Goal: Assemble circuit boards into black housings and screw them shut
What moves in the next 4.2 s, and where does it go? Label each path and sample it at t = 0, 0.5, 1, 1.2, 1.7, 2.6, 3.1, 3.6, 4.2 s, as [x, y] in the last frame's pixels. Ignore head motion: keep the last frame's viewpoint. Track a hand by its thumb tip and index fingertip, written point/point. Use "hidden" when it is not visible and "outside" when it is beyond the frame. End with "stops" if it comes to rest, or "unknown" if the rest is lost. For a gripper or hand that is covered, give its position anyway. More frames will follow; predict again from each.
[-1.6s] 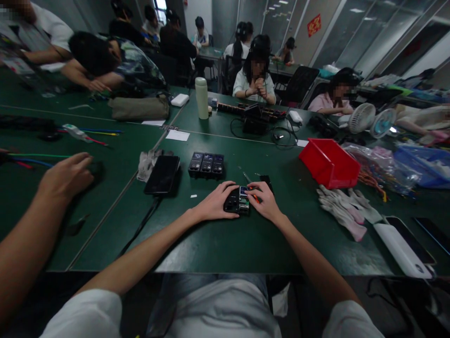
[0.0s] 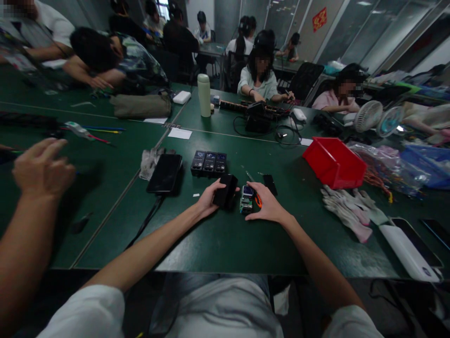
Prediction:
black plastic housing: [225, 192] [230, 197] stops
left hand: [226, 185]/[233, 178] [231, 185]/[238, 187] [234, 191]/[237, 187] [233, 190]/[238, 187] [233, 188]/[239, 188] [231, 185]/[239, 187] [240, 196]/[242, 189] [242, 200]/[242, 190] [242, 200]/[241, 189]

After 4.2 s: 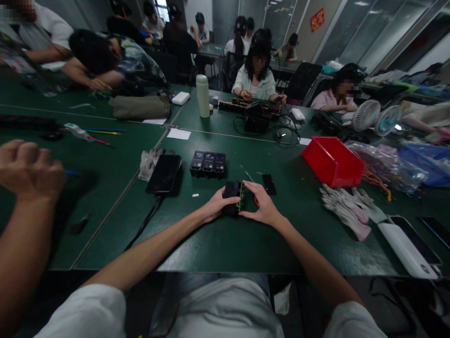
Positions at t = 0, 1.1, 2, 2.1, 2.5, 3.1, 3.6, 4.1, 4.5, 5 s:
black plastic housing: [231, 196] [233, 197] [234, 200] [235, 200] [237, 197] [240, 195] stops
left hand: [240, 199]/[240, 189] [242, 201]/[241, 189] [242, 204]/[243, 195] [243, 205]/[244, 195] [242, 204]/[246, 193] [244, 203]/[247, 196] [244, 202]/[245, 194] [244, 203]/[243, 190] [244, 207]/[243, 191] [244, 208]/[245, 190]
right hand: [241, 214]/[244, 183] [238, 212]/[243, 186] [237, 216]/[244, 183] [239, 212]/[243, 183] [242, 203]/[247, 183] [250, 195]/[248, 183] [249, 195]/[247, 183] [250, 195]/[249, 182] [251, 196]/[249, 185] [254, 191]/[251, 187]

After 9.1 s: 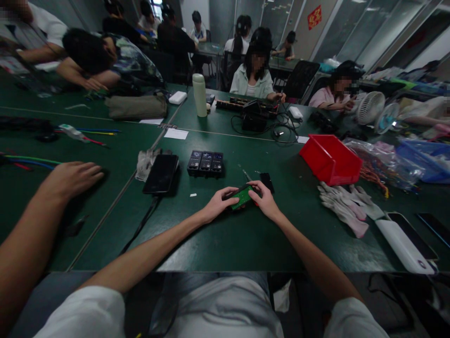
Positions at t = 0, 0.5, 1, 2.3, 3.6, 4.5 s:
left hand: [240, 200]/[242, 190] [240, 204]/[243, 189] [240, 204]/[244, 192] [233, 204]/[240, 191] [239, 200]/[238, 180] [240, 200]/[236, 186]
right hand: [249, 191]/[247, 185] [250, 190]/[248, 185] [251, 190]/[246, 185] [242, 203]/[243, 182] [245, 197]/[246, 178] [245, 200]/[242, 190]

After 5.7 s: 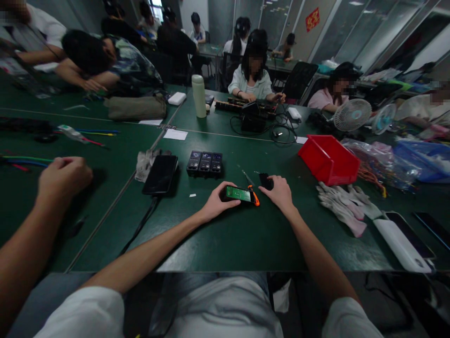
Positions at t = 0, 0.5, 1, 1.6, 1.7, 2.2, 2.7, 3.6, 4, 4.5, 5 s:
flat black cover plate: [266, 181] [263, 182] [250, 188] [242, 195] [242, 195] [240, 195] stops
right hand: [261, 187]/[267, 179] [264, 186]/[264, 181] [257, 191]/[254, 189] [245, 203]/[243, 197] stops

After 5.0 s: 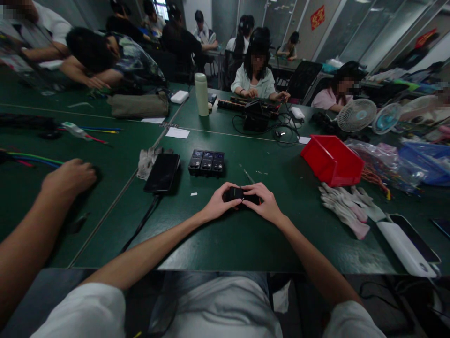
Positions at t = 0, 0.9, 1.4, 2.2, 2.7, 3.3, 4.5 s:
black plastic housing: [236, 198] [236, 202] [236, 199] [231, 195] [231, 195] [230, 196] [225, 195]
orange and black screwdriver: [260, 200] [260, 200] [260, 200] hidden hidden hidden [256, 189]
left hand: [242, 201]/[239, 190] [235, 192]/[240, 188] [234, 193]/[239, 182] [235, 194]/[235, 179] [236, 193]/[235, 179] [236, 193]/[235, 181] [232, 192]/[231, 181]
right hand: [245, 202]/[244, 195] [247, 204]/[242, 193] [250, 197]/[246, 184] [235, 213]/[240, 185] [235, 212]/[241, 184] [235, 214]/[237, 185] [256, 194]/[258, 192]

